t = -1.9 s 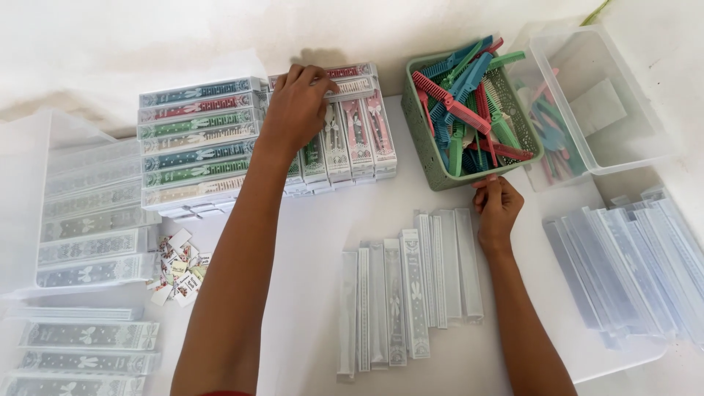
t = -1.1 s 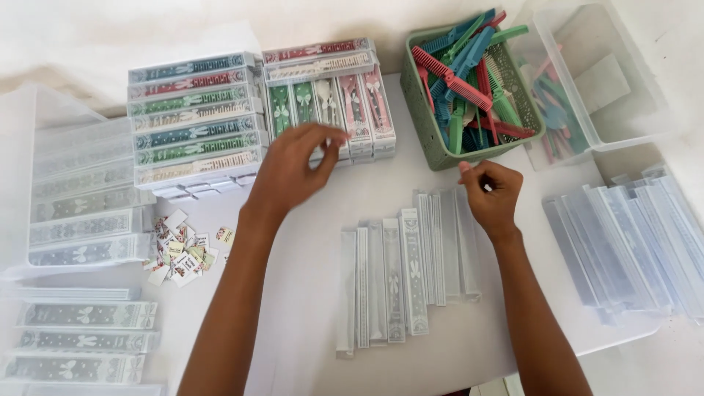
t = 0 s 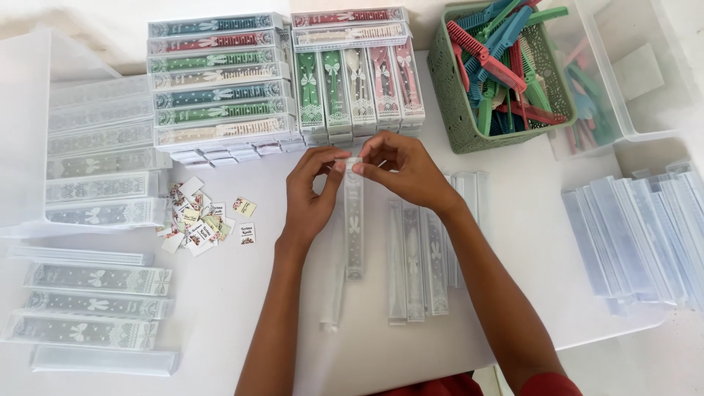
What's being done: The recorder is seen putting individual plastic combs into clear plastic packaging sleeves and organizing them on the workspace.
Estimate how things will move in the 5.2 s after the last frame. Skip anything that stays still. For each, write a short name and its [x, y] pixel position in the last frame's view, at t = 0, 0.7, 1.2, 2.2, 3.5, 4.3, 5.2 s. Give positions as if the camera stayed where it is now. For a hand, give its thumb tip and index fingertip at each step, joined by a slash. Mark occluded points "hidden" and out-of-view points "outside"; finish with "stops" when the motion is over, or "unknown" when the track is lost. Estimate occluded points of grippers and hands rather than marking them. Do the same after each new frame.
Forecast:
clear printed plastic sleeve: [354, 218] [352, 206] [355, 226] [371, 232] [357, 218] [359, 218] [343, 230]
blue plastic comb: [505, 36] [505, 36] [505, 36] [505, 36] [505, 36] [505, 36] [532, 16]
left hand: [341, 165]/[348, 153] [331, 151]/[338, 146] [332, 159]/[338, 154] [329, 163]/[326, 158] [343, 158]/[340, 132] [341, 160]/[345, 160] [332, 168]/[338, 171]
right hand: [357, 168]/[364, 162] [358, 150]/[356, 142] [357, 147]/[355, 146] [349, 150]/[345, 152] [357, 152]/[356, 146] [390, 135]/[388, 124] [527, 40]/[524, 34]

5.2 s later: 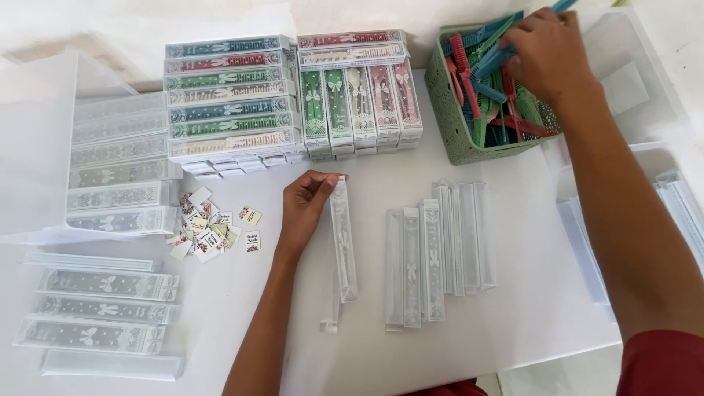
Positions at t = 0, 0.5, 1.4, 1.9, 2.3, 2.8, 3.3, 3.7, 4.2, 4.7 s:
clear printed plastic sleeve: [343, 239] [355, 232] [366, 235] [361, 238] [357, 233] [353, 224] [353, 216] [361, 206] [359, 196] [358, 199]
blue plastic comb: [524, 37] [477, 71] [368, 169] [363, 193] [357, 213] [353, 225] [353, 218] [362, 210] [360, 201] [359, 204]
left hand: [333, 178]/[339, 181] [344, 177]/[347, 181] [368, 186]/[360, 186] [366, 186]/[355, 186] [362, 179]/[353, 180] [355, 169]/[347, 171] [342, 164]/[337, 164] [337, 166]/[324, 148] [346, 169]/[318, 145] [344, 167]/[338, 157]
right hand: [519, 59]/[516, 54] [478, 74]/[483, 56] [373, 163]/[370, 109] [373, 167]/[365, 134] [366, 165]/[357, 154] [366, 161]/[355, 167] [354, 173]/[350, 166] [357, 169]/[355, 163] [361, 160]/[359, 156] [359, 160]/[356, 153]

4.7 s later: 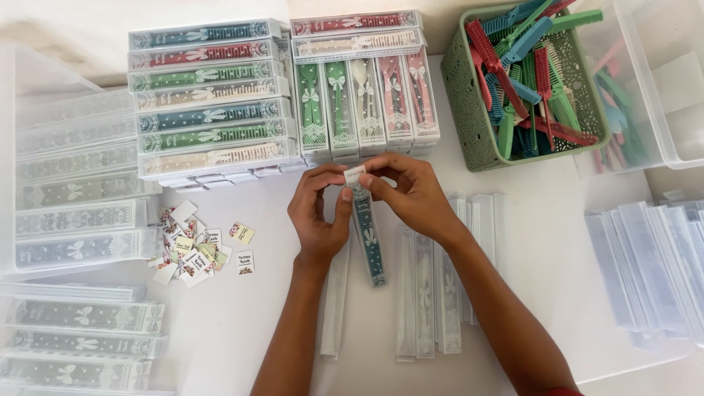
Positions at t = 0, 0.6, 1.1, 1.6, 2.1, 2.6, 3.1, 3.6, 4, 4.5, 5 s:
clear printed plastic sleeve: [366, 229] [368, 230] [384, 185] [392, 110] [374, 73] [369, 68] [355, 70] stops
blue plastic comb: [367, 233] [369, 234] [382, 188] [392, 110] [374, 73] [369, 68] [355, 70] stops
clear printed plastic sleeve: [334, 297] [334, 297] [334, 297] [334, 297] [334, 297] [334, 297] [334, 297] [336, 279] [332, 214] [354, 247] [374, 246]
left hand: [349, 187]/[342, 176] [348, 189]/[321, 181] [387, 216]/[372, 186] [352, 140]/[358, 121] [337, 81]/[347, 72] [340, 84]/[341, 67] [340, 159]/[344, 150] [295, 208]/[297, 200] [300, 200]/[332, 175] [360, 196]/[341, 169] [335, 188]/[347, 176]
right hand: [366, 179]/[362, 170] [363, 181]/[357, 173] [410, 152]/[415, 138] [453, 107]/[456, 90] [402, 88]/[416, 61] [408, 75]/[418, 56] [371, 208]/[365, 203] [374, 250]/[357, 234] [361, 258]/[353, 235] [369, 188]/[356, 172] [366, 181]/[363, 175]

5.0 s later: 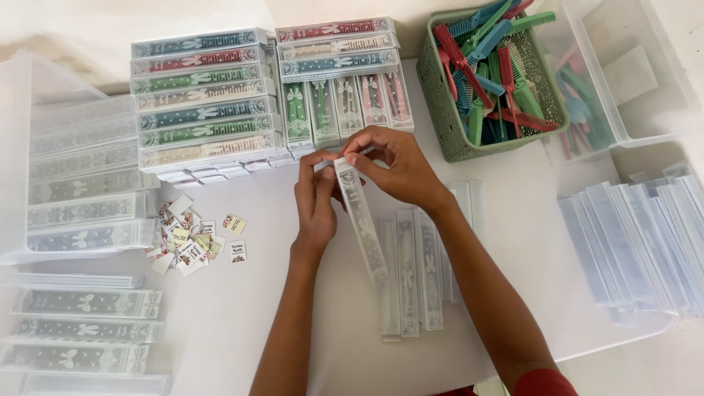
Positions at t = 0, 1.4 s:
left hand: [324, 168]/[335, 157] [326, 172]/[321, 164]

